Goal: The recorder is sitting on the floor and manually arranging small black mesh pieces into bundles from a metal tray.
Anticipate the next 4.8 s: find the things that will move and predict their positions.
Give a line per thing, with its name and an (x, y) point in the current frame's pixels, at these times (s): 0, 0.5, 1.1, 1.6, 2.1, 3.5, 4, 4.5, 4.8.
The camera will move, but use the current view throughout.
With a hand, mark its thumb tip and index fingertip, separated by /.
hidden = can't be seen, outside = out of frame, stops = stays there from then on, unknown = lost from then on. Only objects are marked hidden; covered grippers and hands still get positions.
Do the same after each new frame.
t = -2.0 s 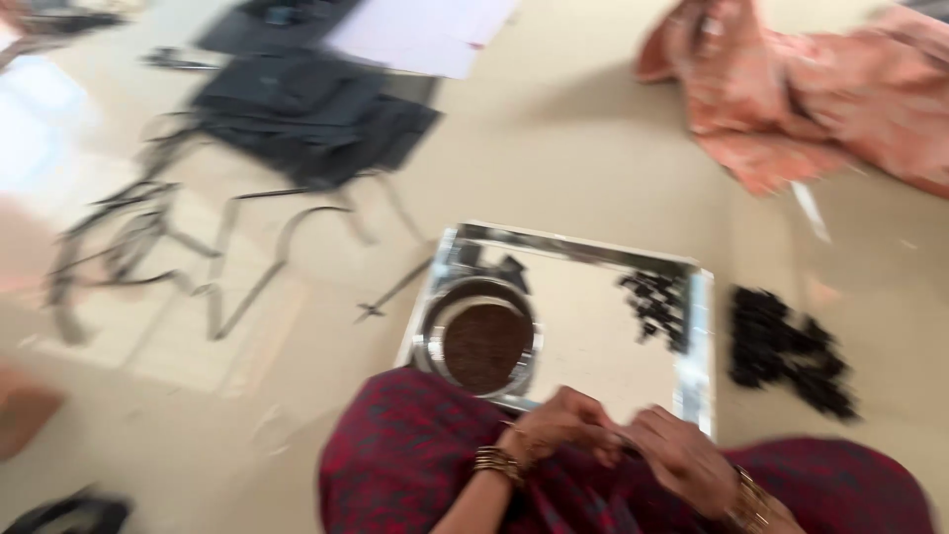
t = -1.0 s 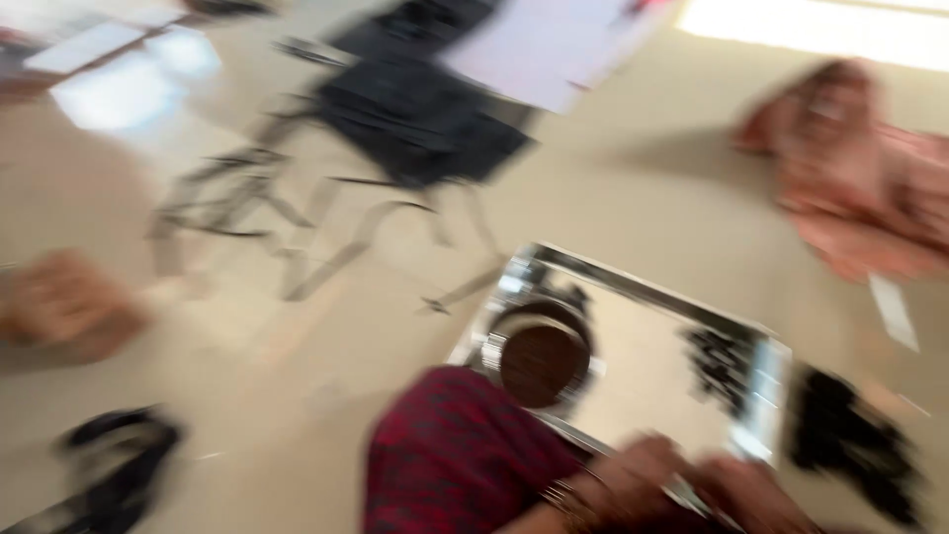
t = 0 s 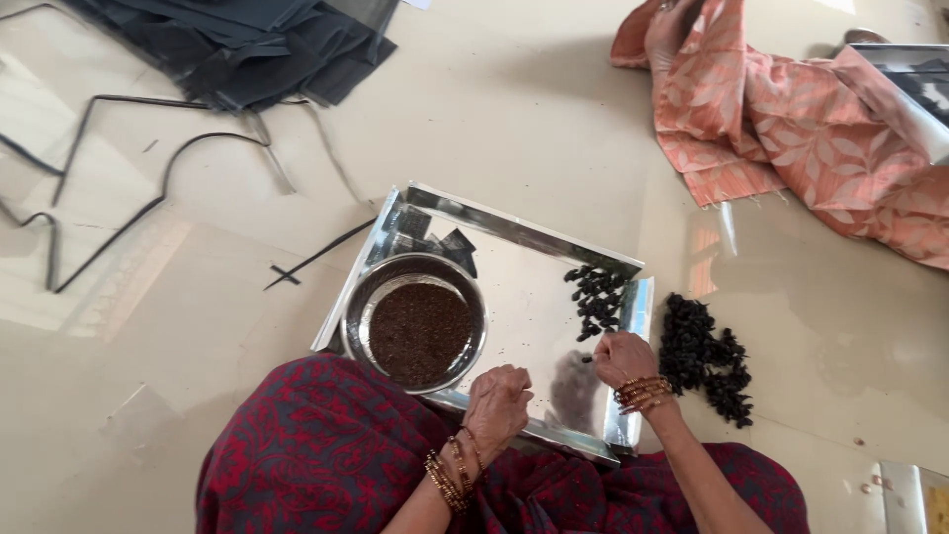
steel bowl of brown seeds: (414, 323) (414, 323) (414, 323) (425, 316) (434, 314) hidden hidden hidden hidden
strung garland of black mesh buds: hidden hidden hidden hidden hidden hidden (730, 393) (782, 381) (828, 369)
left hand: (526, 392)/(525, 390) (550, 400)/(538, 400) (492, 375)/(484, 381) (372, 331)/(358, 318) (381, 325)/(359, 320) unknown
right hand: (605, 355)/(603, 358) (644, 314)/(634, 314) (737, 440)/(742, 428) (720, 446)/(734, 439) (725, 445)/(736, 441) (794, 468)/(793, 462) (730, 412)/(751, 405) (812, 383)/(803, 387) (882, 377)/(861, 382)

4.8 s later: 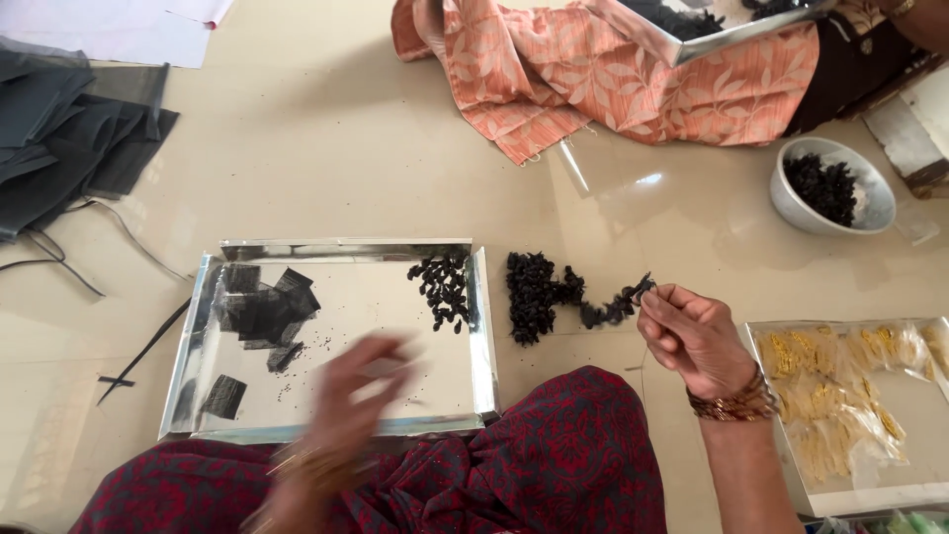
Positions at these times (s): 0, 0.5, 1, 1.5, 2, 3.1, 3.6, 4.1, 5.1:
bunch of black mesh buds: (540, 294) (540, 294) (540, 294) (540, 294) (540, 294) (529, 282) (370, 315) (558, 228) (576, 327)
strung garland of black mesh buds: (617, 304) (585, 340) (572, 348) (583, 358) (573, 394) (521, 378) (378, 446) (549, 420) (564, 429)
left hand: (399, 384)/(404, 349) (589, 355)/(590, 338) (584, 363)/(584, 354) (590, 370)/(592, 358) (582, 397)/(576, 394) (584, 460)/(590, 457) unknown
right hand: (654, 297)/(647, 306) (629, 346)/(623, 345) (629, 342)/(623, 352) (635, 353)/(629, 366) (708, 357)/(724, 346) (523, 267)/(538, 247) (349, 296)/(347, 275) (545, 213)/(563, 175) (623, 316)/(608, 295)

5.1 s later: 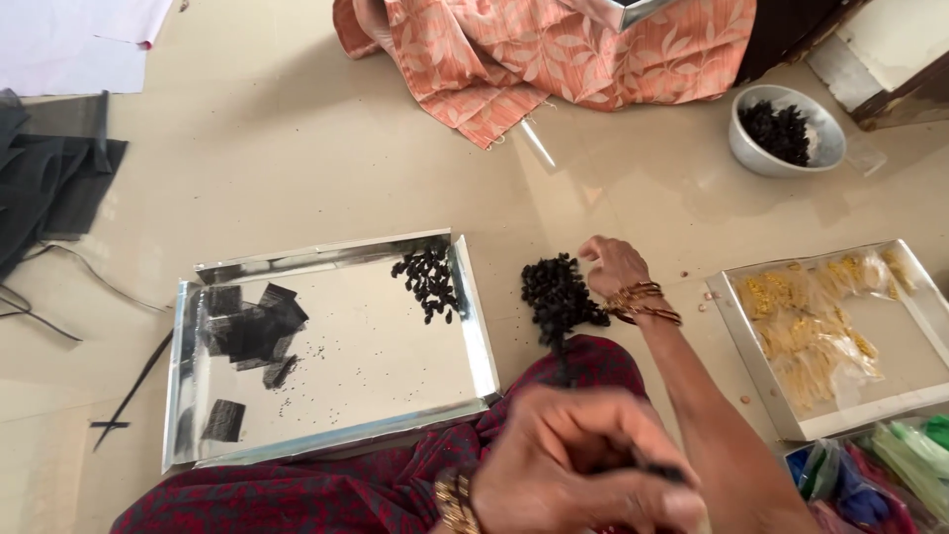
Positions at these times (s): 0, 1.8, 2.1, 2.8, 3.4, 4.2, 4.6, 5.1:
bunch of black mesh buds: (558, 294) (593, 284) (632, 303) (636, 315) (641, 331) stops
strung garland of black mesh buds: (564, 371) hidden hidden (292, 431) (302, 434) (315, 419) (282, 410) (284, 408)
right hand: (600, 277)/(584, 259) (579, 297)/(579, 289) (629, 301)/(616, 294) (377, 402)/(364, 382) (670, 326)/(665, 330) (448, 306)/(453, 296) (389, 345)/(388, 335) (381, 354)/(382, 347)

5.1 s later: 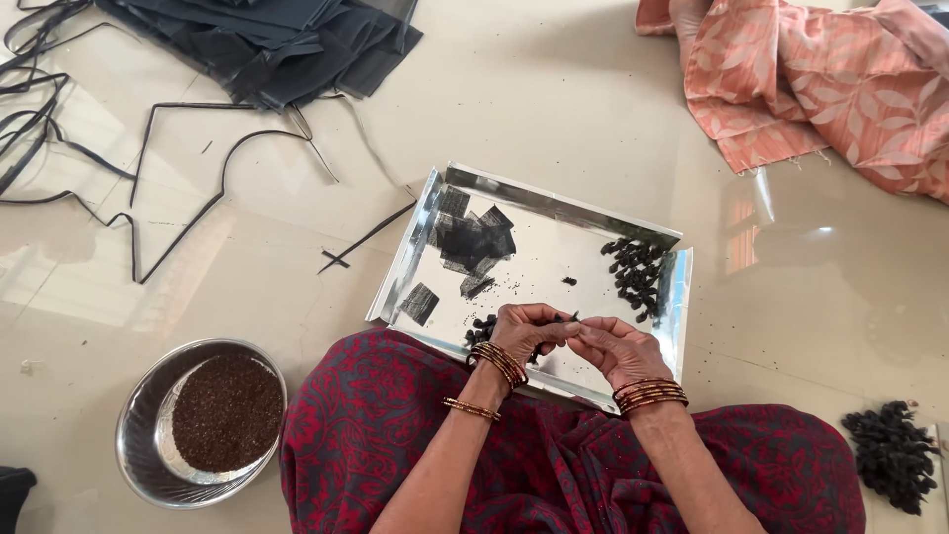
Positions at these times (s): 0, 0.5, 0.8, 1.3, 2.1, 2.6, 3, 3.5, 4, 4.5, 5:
left hand: (573, 325)/(570, 322) (570, 325)/(562, 328) (569, 327)/(561, 331) (573, 330)/(568, 329) (572, 340)/(565, 338) (565, 322)/(558, 324) (571, 333)/(565, 333) (567, 330)/(561, 331) (568, 337)/(564, 337) (576, 352)/(574, 347) (573, 340)/(572, 338)
right hand: (587, 329)/(586, 323) (568, 339)/(576, 333) (569, 339)/(574, 337) (589, 339)/(580, 343) (573, 356)/(564, 347) (597, 340)/(583, 345) (605, 334)/(591, 344) (601, 334)/(588, 343) (580, 380)/(565, 376) (586, 330)/(577, 335) (651, 325)/(629, 313)

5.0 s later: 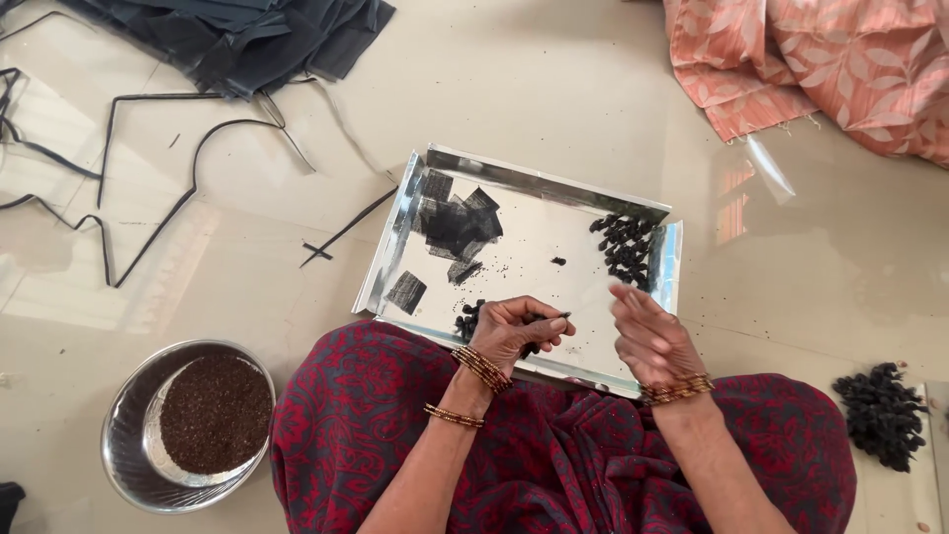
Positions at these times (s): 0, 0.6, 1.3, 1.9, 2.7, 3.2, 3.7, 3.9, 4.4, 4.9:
left hand: (560, 323)/(559, 321) (556, 336)/(551, 330) (562, 365)/(564, 354) (558, 341)/(563, 331) (551, 335)/(547, 327) (545, 331)/(542, 326) (560, 355)/(561, 349) (556, 345)/(554, 338) (547, 332)/(545, 326) (553, 351)/(561, 339)
right hand: (639, 304)/(616, 292) (604, 351)/(565, 314) (613, 369)/(560, 337) (609, 377)/(574, 342) (706, 334)/(706, 324) (585, 354)/(575, 363) (586, 305)/(576, 316) (579, 303)/(569, 315) (598, 327)/(567, 301) (604, 354)/(551, 321)

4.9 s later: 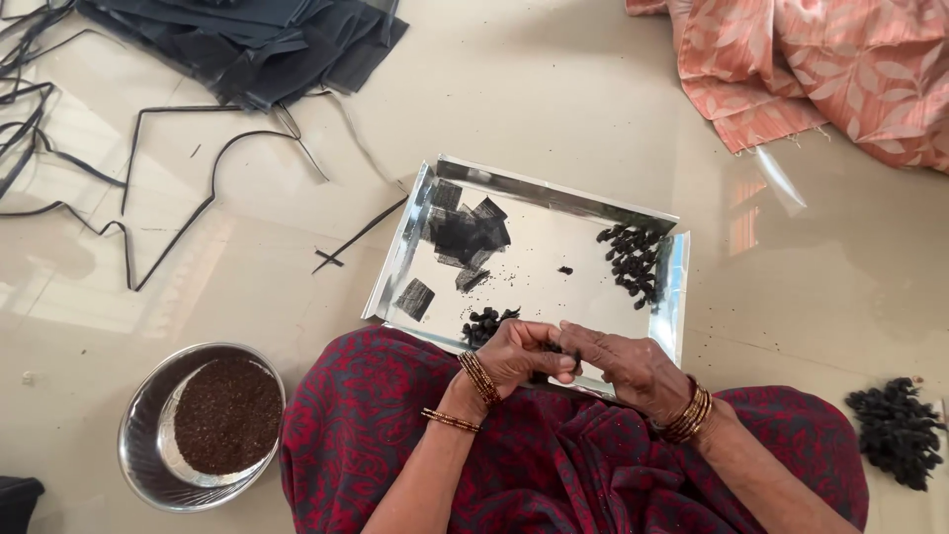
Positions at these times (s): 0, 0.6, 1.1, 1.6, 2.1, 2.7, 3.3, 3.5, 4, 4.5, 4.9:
strung garland of black mesh buds: (486, 326) (522, 348) (524, 351) (480, 332) (475, 335) (473, 327) (472, 330) (469, 330) (469, 331) (483, 325) (482, 326)
small black mesh bud: (565, 270) (565, 270) (565, 270) (565, 270) (570, 285) (562, 334) (553, 339) (556, 337) (557, 335) (575, 365) hidden
left hand: (565, 358)/(572, 346) (540, 324)/(539, 318) (538, 331)/(536, 326) (548, 330)/(550, 329) (555, 326)/(554, 323) (556, 330)/(556, 329) (552, 329)/(552, 327) (552, 324)/(550, 323) (554, 330)/(553, 328) (573, 356)/(572, 355) (571, 358)/(572, 359)
right hand: (616, 362)/(563, 329) (687, 341)/(675, 317) (724, 335)/(727, 326) (585, 289)/(589, 277) (579, 295)/(578, 297) (570, 338)/(567, 340) (583, 343)/(575, 349) (588, 336)/(577, 342) (559, 360)/(546, 366) (583, 332)/(574, 334) (622, 339)/(610, 346)

